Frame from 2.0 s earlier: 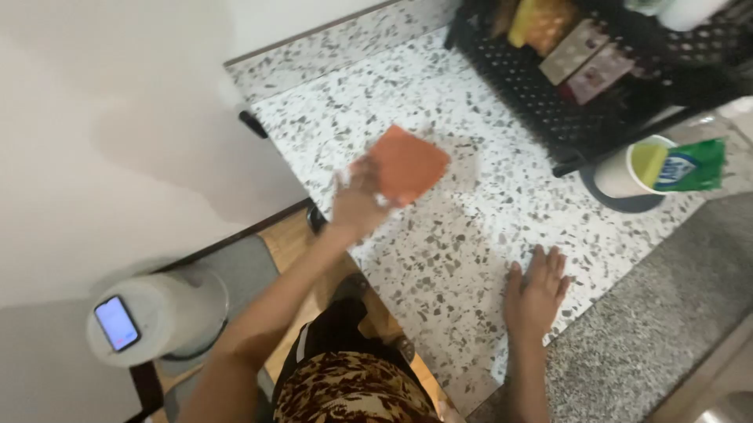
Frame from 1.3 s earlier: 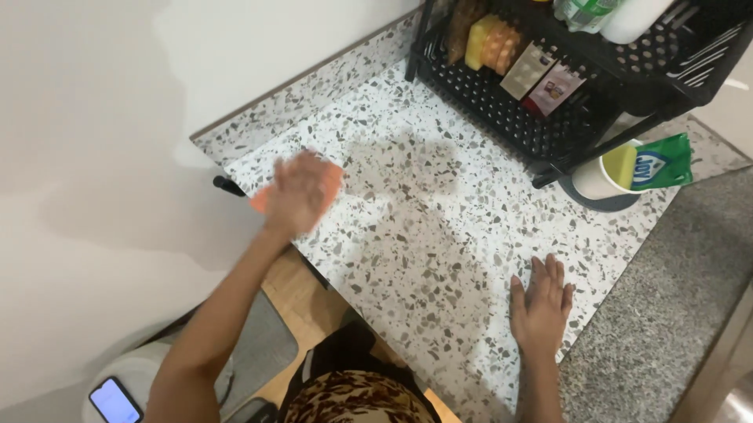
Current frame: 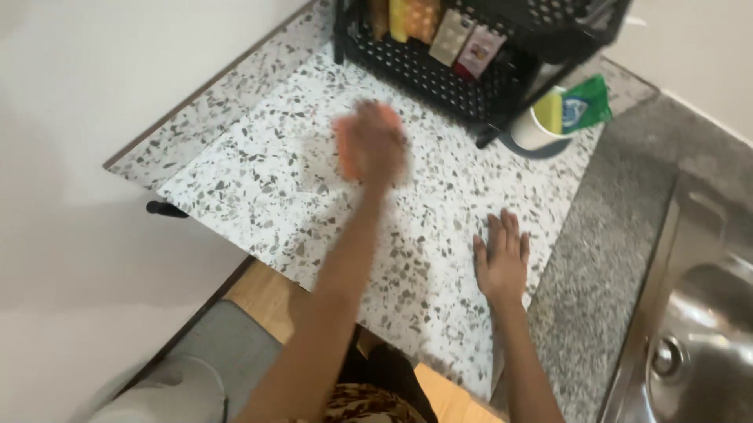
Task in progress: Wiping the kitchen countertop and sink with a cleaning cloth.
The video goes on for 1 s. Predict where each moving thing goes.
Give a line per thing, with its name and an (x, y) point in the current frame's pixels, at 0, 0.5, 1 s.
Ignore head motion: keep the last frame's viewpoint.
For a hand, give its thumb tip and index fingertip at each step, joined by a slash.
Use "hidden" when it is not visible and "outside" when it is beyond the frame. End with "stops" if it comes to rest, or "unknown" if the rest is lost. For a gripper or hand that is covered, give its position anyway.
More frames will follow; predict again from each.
orange cleaning cloth: (366, 141) (450, 234) (569, 221)
left hand: (368, 111)/(374, 123) (416, 179)/(397, 159) (396, 173)/(379, 145)
right hand: (473, 241)/(488, 220) (433, 252)/(452, 224) (558, 227)/(583, 215)

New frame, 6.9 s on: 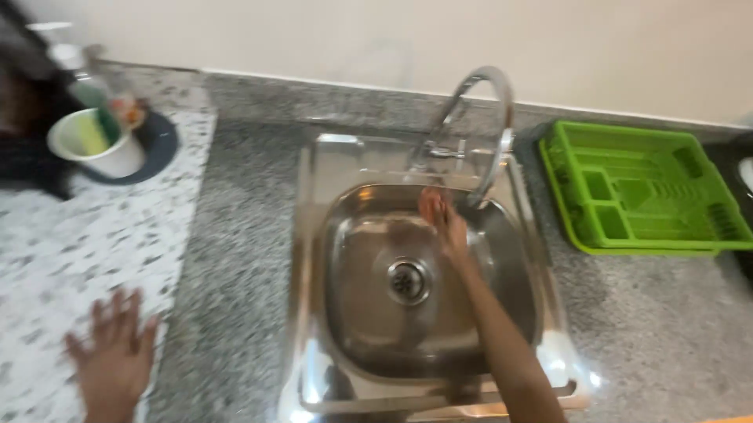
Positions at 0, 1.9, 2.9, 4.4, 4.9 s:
orange cleaning cloth: (432, 207) (241, 157) (310, 160) (162, 306) (219, 283)
left hand: (155, 320)/(138, 291) (264, 164)/(266, 146) (327, 175)/(332, 154) (161, 304)/(171, 306) (227, 287)/(231, 288)
right hand: (436, 205)/(432, 199) (292, 379)/(321, 360) (297, 368)/(323, 355) (295, 373)/(320, 355) (293, 371)/(317, 353)

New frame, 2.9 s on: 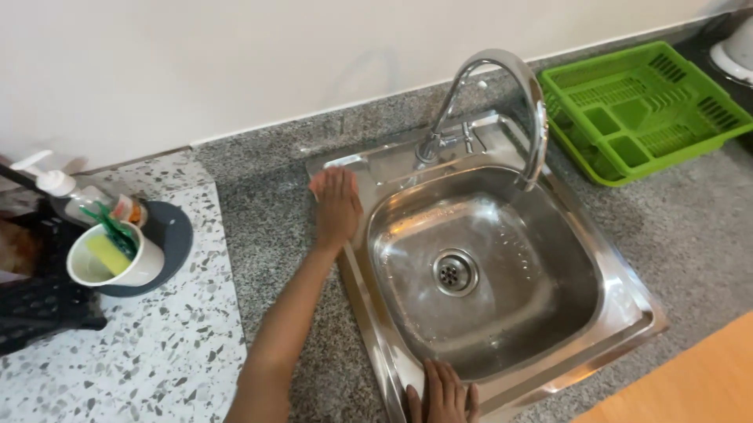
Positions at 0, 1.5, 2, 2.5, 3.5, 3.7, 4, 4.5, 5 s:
orange cleaning cloth: (333, 186) (275, 380) (319, 336) (218, 318) (291, 395) (290, 390) (234, 315) outside outside
left hand: (354, 193)/(350, 171) (275, 378)/(287, 376) (330, 335)/(336, 335) (249, 322)/(240, 304) (254, 367)/(249, 342) (323, 383)/(318, 353) (271, 294)/(245, 277) (158, 422)/outside outside/(241, 420)

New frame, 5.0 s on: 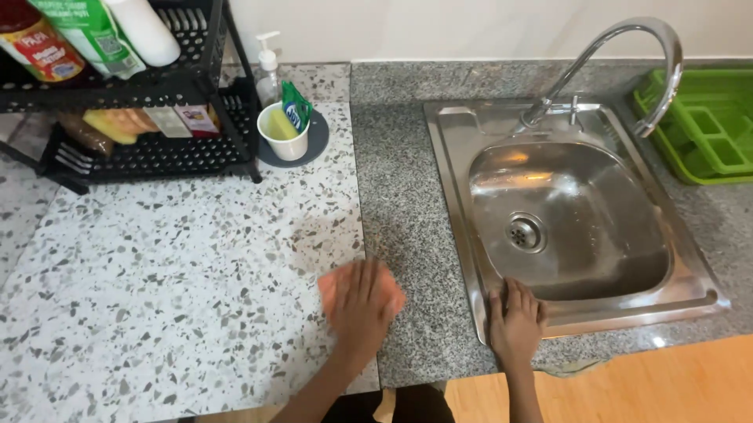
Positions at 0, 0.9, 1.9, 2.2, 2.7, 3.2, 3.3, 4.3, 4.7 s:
orange cleaning cloth: (361, 294) (396, 331) (298, 333) (345, 320) (256, 324) (342, 299) (345, 309) (393, 341) (358, 312)
left hand: (384, 290)/(371, 257) (412, 334)/(418, 318) (307, 312)/(298, 301) (346, 311)/(346, 318) (284, 291)/(243, 284) (403, 289)/(356, 276) (391, 314)/(363, 295) (399, 359)/(414, 340) (306, 307)/(319, 284)

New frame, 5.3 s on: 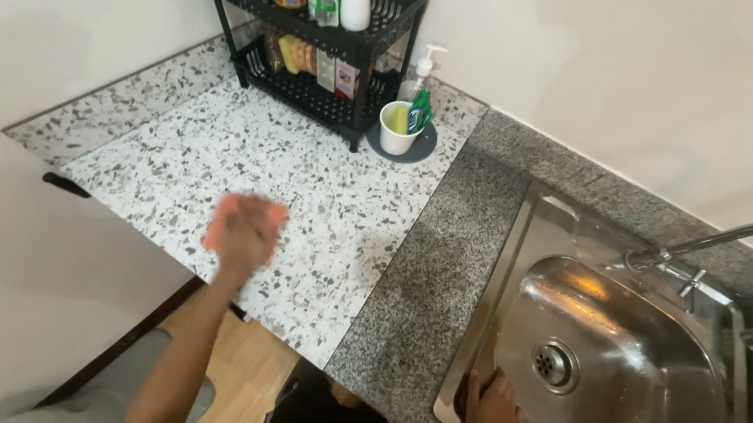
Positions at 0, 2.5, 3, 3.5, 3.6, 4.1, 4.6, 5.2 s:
orange cleaning cloth: (245, 224) (236, 166) (206, 127) (298, 146) (318, 170) (271, 265) (266, 266) (349, 257)
left hand: (272, 216)/(262, 200) (244, 169)/(233, 143) (235, 121)/(215, 104) (318, 134)/(316, 127) (346, 173)/(325, 146) (283, 333)/(287, 255) (269, 261)/(300, 260) (372, 274)/(378, 240)

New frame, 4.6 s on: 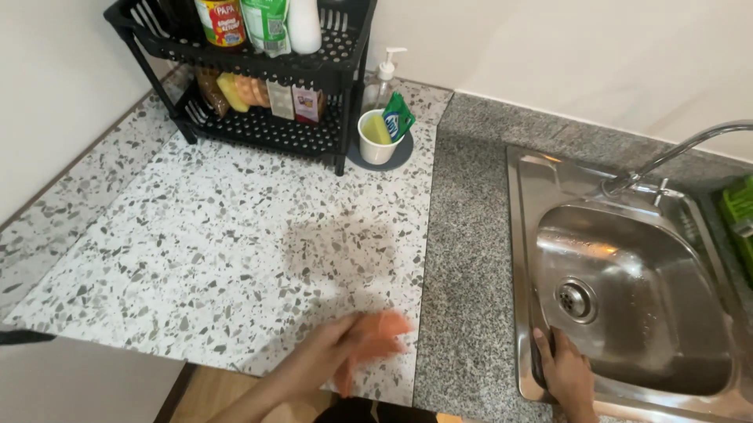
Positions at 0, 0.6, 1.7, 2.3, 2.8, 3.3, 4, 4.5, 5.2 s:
orange cleaning cloth: (372, 344) (403, 287) (408, 244) (437, 294) (455, 195) (482, 190) (467, 168) (430, 205) (471, 229)
left hand: (375, 338)/(400, 321) (432, 296)/(424, 260) (436, 235)/(428, 238) (367, 230)/(344, 209) (369, 224)/(350, 199) (369, 219)/(348, 193) (373, 219)/(352, 190) (370, 221)/(350, 195) (368, 224)/(349, 200)
right hand: (538, 335)/(547, 332) (542, 333)/(550, 332) (548, 334)/(548, 336) (412, 310)/(417, 279) (429, 204)/(436, 184) (467, 206)/(473, 182) (482, 163)/(453, 169) (418, 223)/(417, 204) (446, 247)/(454, 219)

